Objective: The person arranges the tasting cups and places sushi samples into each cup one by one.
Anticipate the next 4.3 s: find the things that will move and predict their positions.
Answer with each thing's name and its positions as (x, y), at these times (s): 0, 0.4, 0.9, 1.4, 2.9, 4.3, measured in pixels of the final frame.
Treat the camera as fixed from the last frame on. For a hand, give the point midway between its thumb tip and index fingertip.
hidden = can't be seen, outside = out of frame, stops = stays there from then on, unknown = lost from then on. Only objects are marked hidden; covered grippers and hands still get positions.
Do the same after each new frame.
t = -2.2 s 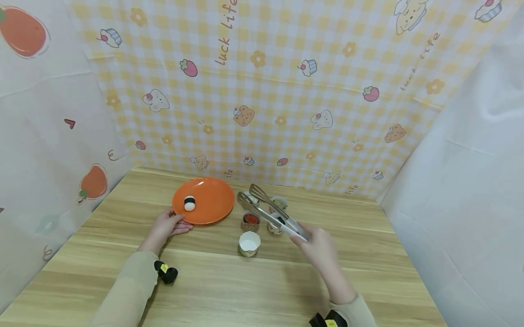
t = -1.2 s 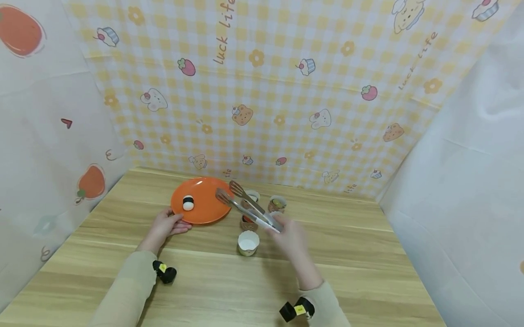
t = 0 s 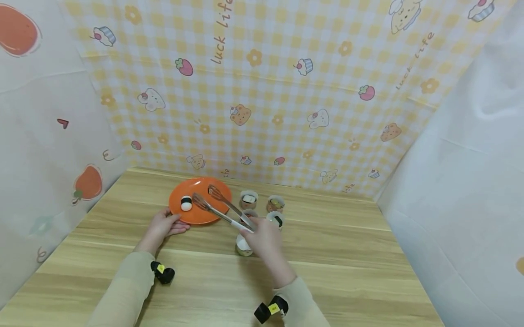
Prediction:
metal tongs with white grips: (225, 210) (218, 209) (213, 211) (210, 214) stops
right hand: (240, 227) (232, 225) (226, 225) (221, 228) (217, 230) (222, 231)

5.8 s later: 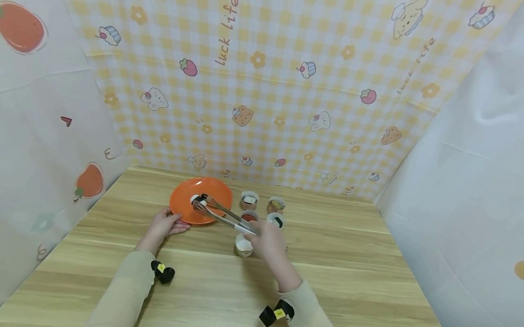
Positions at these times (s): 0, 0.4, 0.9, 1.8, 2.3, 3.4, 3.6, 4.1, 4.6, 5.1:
metal tongs with white grips: (227, 216) (232, 219) (241, 223) (260, 228) (273, 237) (287, 251) (286, 251) (286, 253) (287, 252) (288, 249)
white sushi with seaweed band: (199, 202) (203, 203) (211, 207) (225, 211) (236, 219) (246, 236) (247, 237) (247, 238) (245, 244) (245, 244)
right hand: (242, 231) (250, 234) (260, 238) (279, 245) (294, 252) (308, 264) stops

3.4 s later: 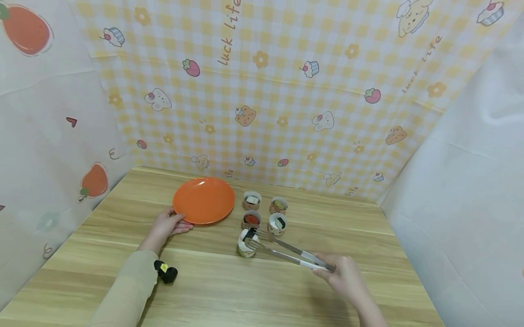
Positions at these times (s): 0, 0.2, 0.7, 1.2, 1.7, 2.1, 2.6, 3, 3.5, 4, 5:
metal tongs with white grips: (289, 252) (289, 252) (289, 254) (290, 253) (290, 249) (294, 246) (299, 240) (308, 235) (320, 231) (331, 231) (337, 230)
right hand: (311, 266) (311, 266) (310, 267) (310, 267) (312, 267) (313, 264) (316, 259) (323, 256) (333, 254) (342, 255) (343, 252)

